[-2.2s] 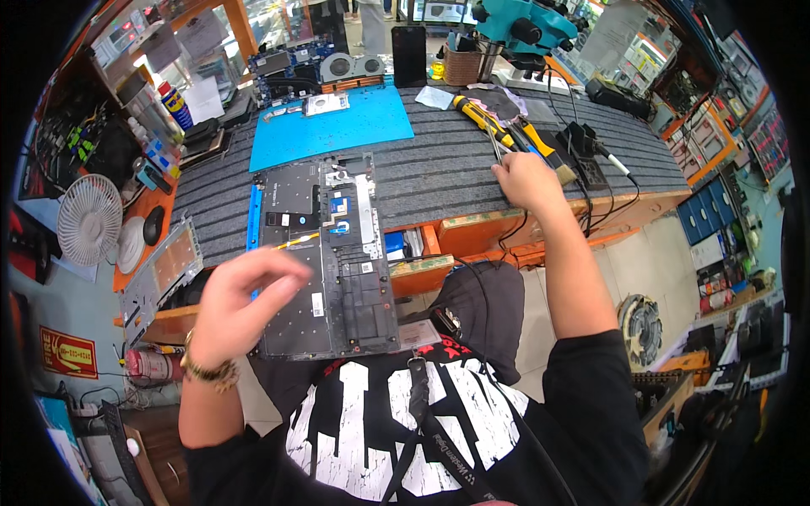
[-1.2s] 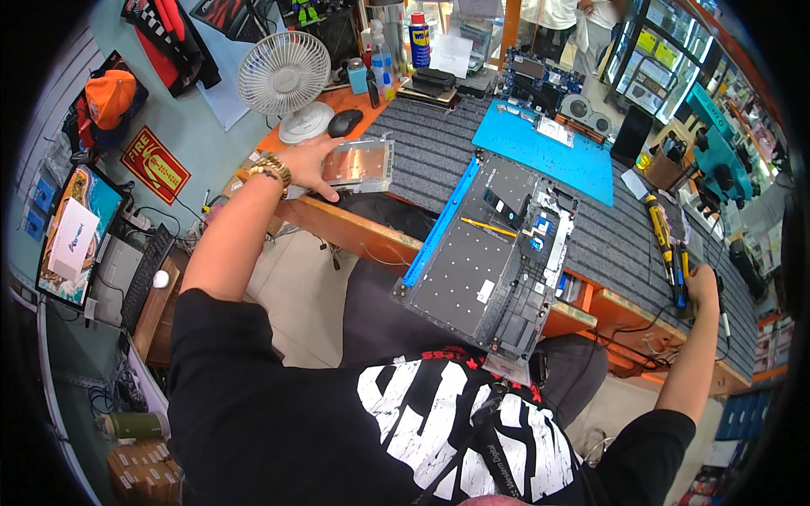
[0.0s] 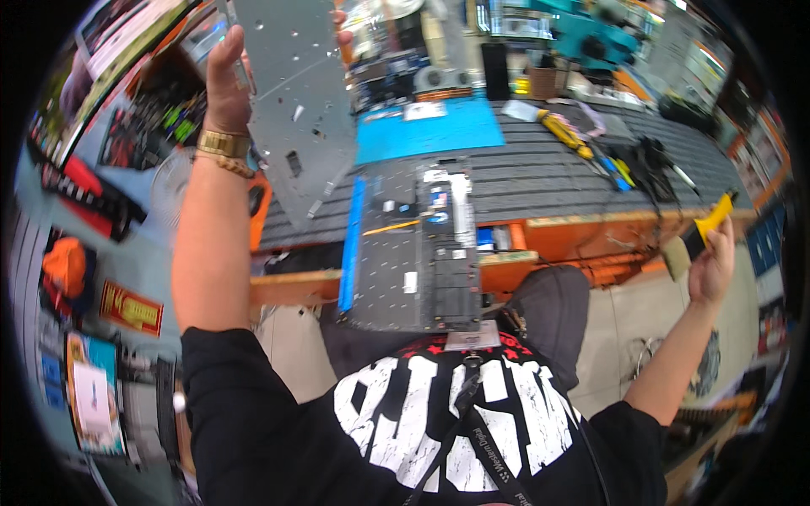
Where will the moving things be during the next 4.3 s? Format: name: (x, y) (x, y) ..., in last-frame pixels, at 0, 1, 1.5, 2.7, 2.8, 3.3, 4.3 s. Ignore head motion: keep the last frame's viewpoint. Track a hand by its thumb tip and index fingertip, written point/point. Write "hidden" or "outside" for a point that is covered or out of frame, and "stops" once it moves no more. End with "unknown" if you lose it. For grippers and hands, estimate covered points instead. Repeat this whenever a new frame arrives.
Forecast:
silver metal keyboard backing plate: (294, 95) (669, 232) (667, 207) (728, 231) (727, 224) (720, 233) (661, 234)
yellow and black paintbrush: (699, 235) (726, 299) (691, 329) (693, 319) (695, 307) (690, 307) (695, 320)
left hand: (238, 34)/(329, 8) (683, 190)/(692, 207) (677, 165)/(692, 182) (242, 258)/(233, 259) (234, 244)/(222, 237) (238, 229)/(221, 222) (663, 235)/(660, 243)
right hand: (713, 227)/(714, 207) (724, 297)/(726, 292) (697, 317)/(696, 316) (716, 294)/(710, 288) (721, 285)/(715, 276) (715, 283)/(707, 280) (691, 307)/(684, 299)

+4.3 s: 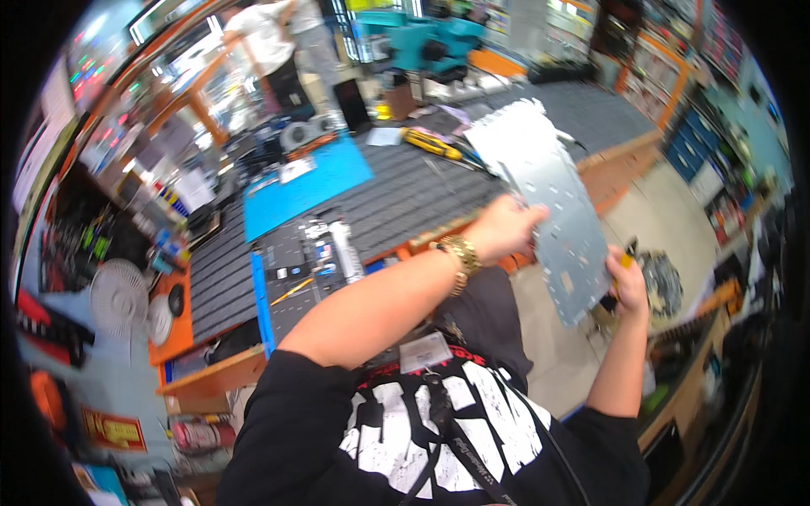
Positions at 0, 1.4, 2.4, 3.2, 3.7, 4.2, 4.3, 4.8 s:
silver metal keyboard backing plate: (551, 202) (546, 203) (582, 292) (562, 244) (555, 226) (482, 184) (438, 172) (198, 214)
yellow and black paintbrush: (623, 263) (620, 262) (651, 235) (640, 260) (601, 273) (647, 288) (645, 278) (464, 176)
left hand: (545, 207)/(549, 214) (548, 227)/(550, 233) (576, 302)/(577, 300) (560, 264)/(561, 261) (544, 223)/(565, 241) (447, 165)/(481, 171) (373, 143)/(412, 143) (116, 251)/(134, 229)
right hand: (613, 253)/(604, 249) (626, 258)/(618, 261) (631, 238)/(627, 235) (641, 258)/(638, 254) (594, 268)/(590, 262) (662, 263)/(651, 278) (664, 245)/(651, 262) (458, 172)/(460, 158)

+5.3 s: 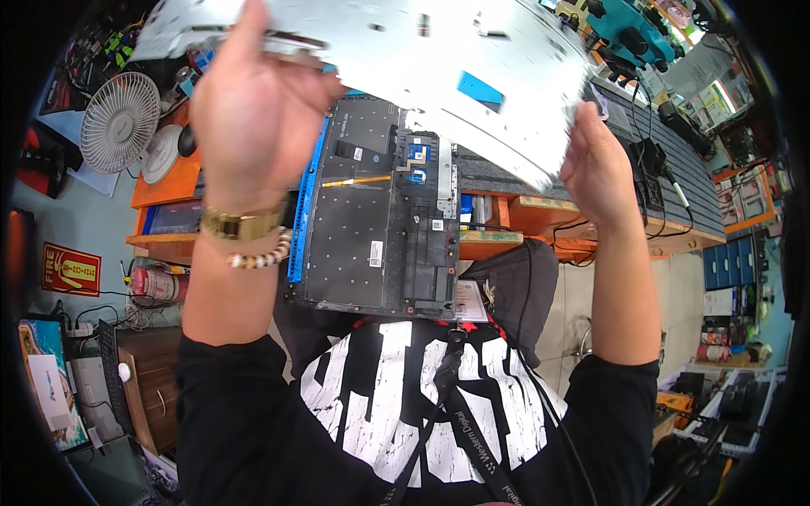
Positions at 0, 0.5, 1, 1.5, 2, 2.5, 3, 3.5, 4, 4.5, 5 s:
silver metal keyboard backing plate: (399, 57) (550, 99) (557, 114) (680, 157) (673, 148) (643, 132) (632, 126) (632, 124) (639, 131) stops
blue-edged black laptop top case: (376, 213) (376, 213) (379, 206) (363, 159) (402, 165) (408, 173) stops
left hand: (247, 12)/outside (316, 162)/(307, 159) (303, 193)/(296, 206) (303, 97)/(299, 111) (383, 88)/(374, 92) (390, 95)/(384, 93) (415, 143)/(410, 114) (417, 144)/(414, 130) (412, 139)/(406, 122) (416, 149)/(406, 114) (419, 152)/(417, 131)
right hand: (585, 104)/(538, 97) (637, 181)/(610, 153) (645, 203)/(626, 180) (704, 264)/(695, 231) (705, 267)/(695, 233) (702, 250)/(688, 219) (693, 243)/(678, 211) (693, 242)/(677, 210) (692, 245)/(678, 214) stops

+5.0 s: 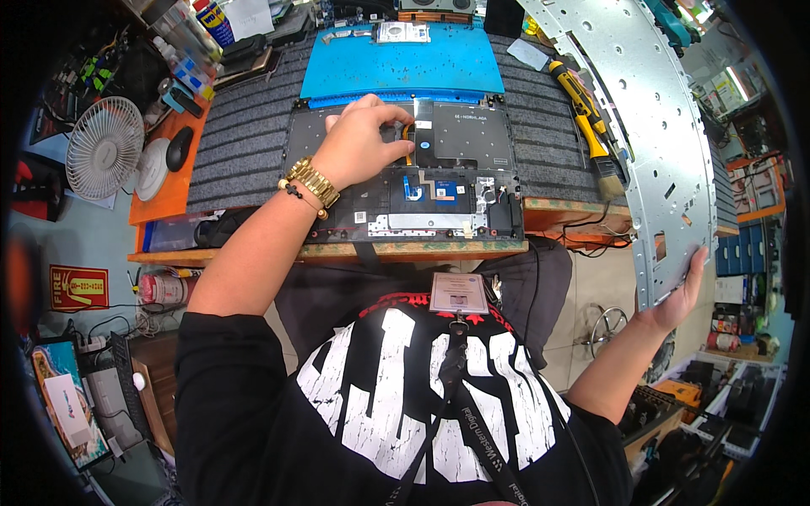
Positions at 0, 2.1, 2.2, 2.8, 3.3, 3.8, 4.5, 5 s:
silver metal keyboard backing plate: (656, 129) (562, 95) (554, 91) (443, 127) (418, 120) (425, 119) (474, 156) (461, 152)
left hand: (411, 151)/(408, 127) (413, 153)/(404, 131) (410, 153)/(403, 126) (361, 145)/(382, 134) (325, 87)/(350, 86) (358, 102)/(377, 88) (382, 106)/(421, 102) (374, 101)/(407, 101)
right hand: (706, 257)/(692, 221) (663, 208)/(646, 177) (655, 199)/(635, 170) (566, 179)/(543, 159) (532, 166)/(496, 160) (649, 299)/(647, 266) (665, 499)/(669, 501) outside

